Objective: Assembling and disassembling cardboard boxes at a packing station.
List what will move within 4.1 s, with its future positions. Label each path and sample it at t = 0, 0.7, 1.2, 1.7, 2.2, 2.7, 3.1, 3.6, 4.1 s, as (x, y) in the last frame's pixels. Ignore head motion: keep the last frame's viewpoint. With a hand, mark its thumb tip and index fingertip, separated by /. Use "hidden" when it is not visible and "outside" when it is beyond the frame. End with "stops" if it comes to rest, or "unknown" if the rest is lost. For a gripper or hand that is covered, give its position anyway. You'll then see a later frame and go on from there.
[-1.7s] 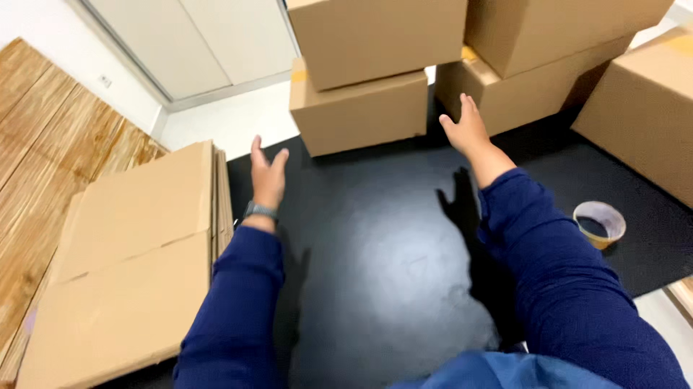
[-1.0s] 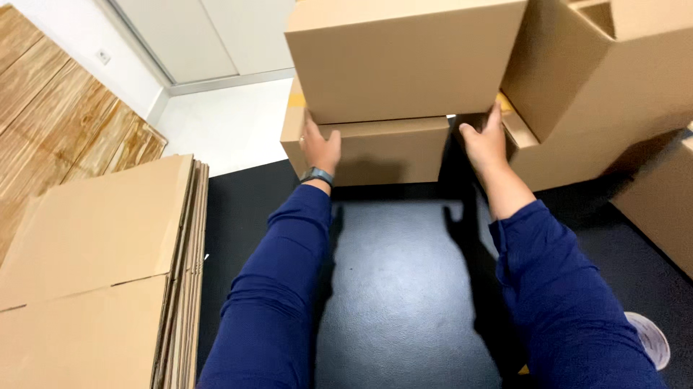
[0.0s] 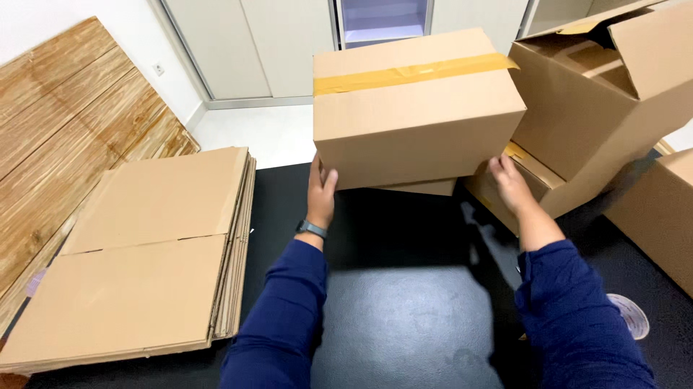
cardboard box: (414, 113) (398, 183) (383, 275) (380, 287) stops
strip of yellow-brown packing tape: (414, 73) (403, 178) (387, 242) (388, 229) (401, 251) (366, 262) (377, 245) (362, 235) (270, 256)
left hand: (336, 170)/(316, 149) (292, 260)/(284, 230) (280, 317)/(287, 296) (439, 301)/(440, 261) (417, 260)/(415, 246) (354, 254)/(358, 241) (389, 263)/(384, 226) (355, 231)/(361, 229) (252, 258)/(256, 246)
right hand: (490, 160)/(497, 153) (520, 247)/(483, 228) (499, 323)/(474, 305) (476, 247)/(482, 248) (427, 286)/(425, 272) (416, 289)/(411, 266) (413, 293)/(413, 267) (413, 295)/(415, 270) (414, 304)/(413, 278)

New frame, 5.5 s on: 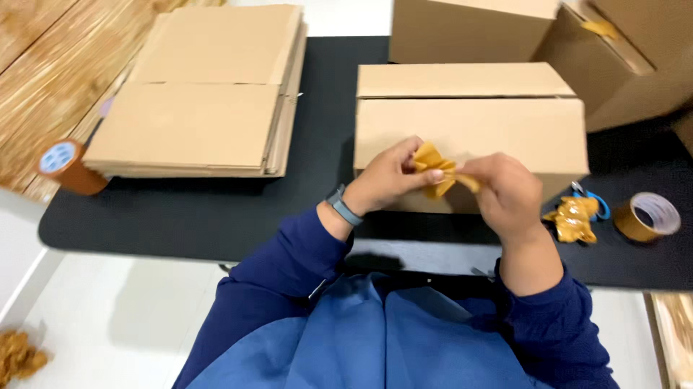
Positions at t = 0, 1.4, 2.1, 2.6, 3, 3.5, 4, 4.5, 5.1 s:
cardboard box: (468, 132) (468, 132) (468, 132) (465, 141) (455, 143) (419, 132) (422, 117) (424, 113) (408, 115)
strip of yellow-brown packing tape: (439, 173) (520, 231) (564, 204) (575, 206) (577, 203) hidden hidden hidden hidden
strip of yellow-brown packing tape: hidden hidden hidden hidden hidden hidden (446, 212) (403, 222) (405, 236)
left hand: (439, 175)/(431, 157) (536, 242)/(542, 177) (524, 247)/(518, 142) (431, 182)/(441, 160) (363, 156)/(327, 114) (378, 145)/(330, 107) (390, 163)/(351, 123) (394, 155)/(376, 119) (462, 204)/(435, 110)
right hand: (467, 180)/(453, 172) (521, 220)/(553, 190) (563, 211)/(567, 204) (573, 213)/(577, 222) (579, 205)/(620, 206) (449, 197)/(481, 173) (469, 154)/(507, 129) (499, 148)/(507, 131) (497, 147)/(506, 129)

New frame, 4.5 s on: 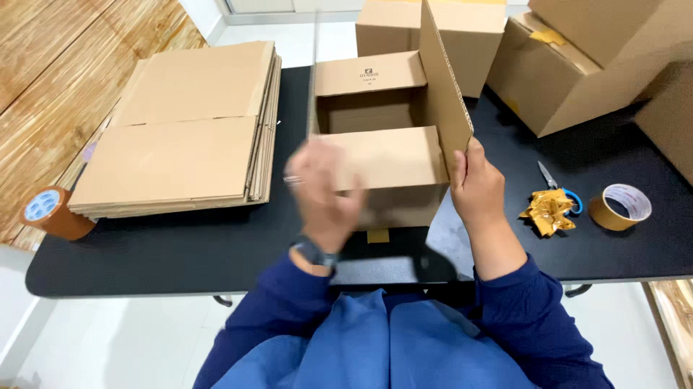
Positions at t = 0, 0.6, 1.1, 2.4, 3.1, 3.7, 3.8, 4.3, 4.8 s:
cardboard box: (384, 130) (370, 133) (374, 147) (379, 136) (380, 137) (398, 138) (415, 133) (408, 150) (402, 145)
strip of yellow-brown packing tape: (378, 234) (381, 248) (316, 232) hidden hidden hidden hidden (357, 232) (389, 214)
left hand: (361, 171)/(337, 140) (429, 212)/(391, 127) (315, 199)/(285, 149) (376, 159)/(381, 131) (286, 154)/(245, 102) (276, 135)/(235, 91) (280, 156)/(242, 109) (278, 179)/(270, 168) (298, 181)/(288, 187)
right hand: (461, 155)/(467, 139) (457, 154)/(464, 137) (438, 181)/(444, 168) (422, 141)/(420, 137) (475, 189)/(515, 139) (542, 112)/(552, 101) (575, 89)/(583, 83) (554, 71)/(557, 70) (539, 156)/(533, 127)

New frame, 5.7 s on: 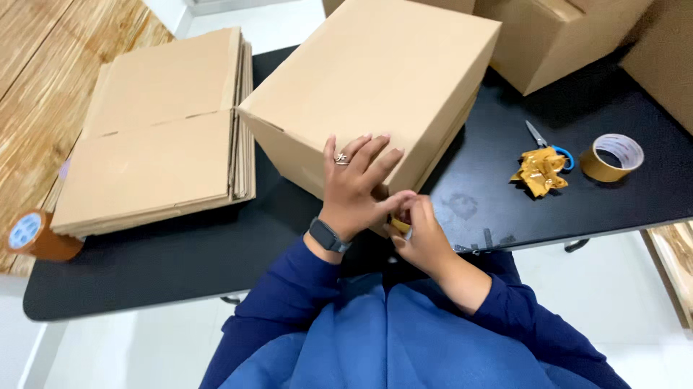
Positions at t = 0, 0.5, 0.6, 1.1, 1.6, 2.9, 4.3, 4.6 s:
cardboard box: (368, 108) (350, 104) (344, 102) (356, 104) (351, 102) (350, 119) stops
strip of yellow-brown packing tape: (417, 194) (459, 137) (472, 124) (455, 122) (449, 112) (553, 151) (562, 147) (556, 148)
left hand: (410, 193)/(401, 151) (352, 169)/(346, 144) (343, 169)/(338, 145) (326, 174)/(323, 154) (326, 174)/(324, 153) (331, 192)/(314, 147) (334, 166)/(318, 156) (335, 172)/(316, 160)
right hand: (385, 227)/(400, 215) (521, 146)/(527, 148) (554, 127)/(556, 131) (472, 118)/(467, 124) (442, 124)/(444, 121) (534, 155)/(538, 152) (557, 146)/(563, 145) (545, 155)/(575, 150)

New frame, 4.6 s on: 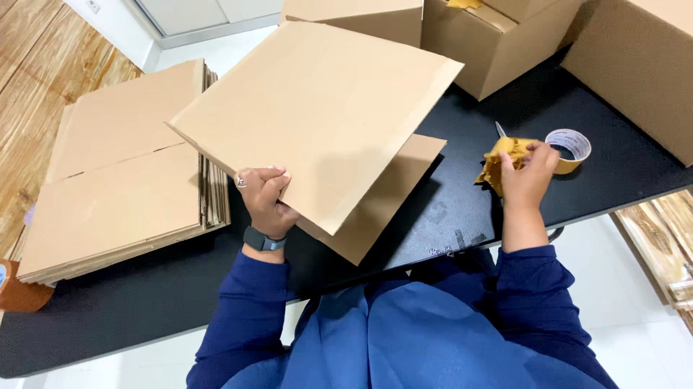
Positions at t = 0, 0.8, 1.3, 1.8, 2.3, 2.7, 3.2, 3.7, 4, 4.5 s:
cardboard box: (319, 138) (317, 140) (314, 139) (334, 116) (333, 103) (303, 109) (302, 98) (297, 95) (296, 92) (293, 85)
strip of yellow-brown packing tape: (513, 149) (501, 160) stops
left hand: (310, 192)/(290, 182) (312, 194)/(290, 183) (306, 198)/(286, 188) (271, 218)/(262, 203) (277, 217)/(269, 189) (319, 189)/(302, 138) (316, 186)/(282, 111) (342, 161)/(306, 112) (343, 162)/(307, 107) (319, 211)/(280, 166)
right hand: (508, 155)/(533, 148) (482, 178)/(484, 173) (471, 163)/(477, 158) (441, 126)/(443, 122) (435, 118)/(438, 110) (404, 137)/(404, 125) (443, 103)/(426, 81) (432, 83)/(425, 48) (387, 164)/(381, 155) (389, 195)/(385, 197)

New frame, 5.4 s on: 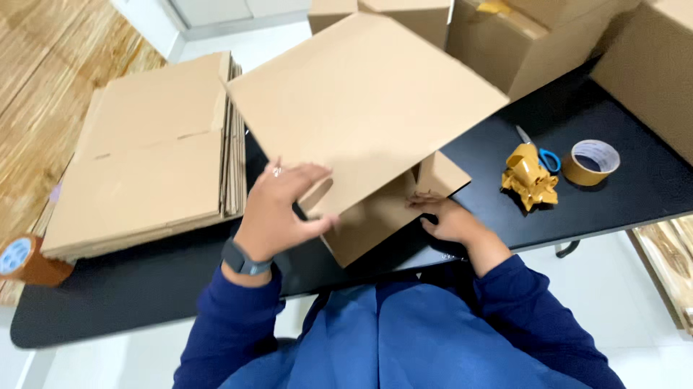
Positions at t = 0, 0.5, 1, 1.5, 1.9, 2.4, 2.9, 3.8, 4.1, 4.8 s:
cardboard box: (363, 135) (351, 130) (339, 127) (329, 133) (340, 166) (342, 170) (302, 161) (277, 149) (259, 154) (129, 143)
left hand: (339, 221)/(332, 171) (320, 212)/(314, 180) (301, 207)/(291, 176) (282, 217)/(268, 186) (259, 269)/(251, 242) (282, 254)/(276, 248) (217, 217)/(206, 211) (263, 251)/(240, 239) (220, 249)/(203, 233) (122, 205)/(88, 206)
right hand: (422, 215)/(409, 205) (415, 193)/(453, 156) (441, 173)/(448, 151) (462, 167)/(459, 152) (493, 189)/(474, 172) (484, 192)/(470, 181) (447, 169)/(445, 182) (388, 169)/(379, 159) (386, 160)/(379, 144) (216, 177)/(227, 161)

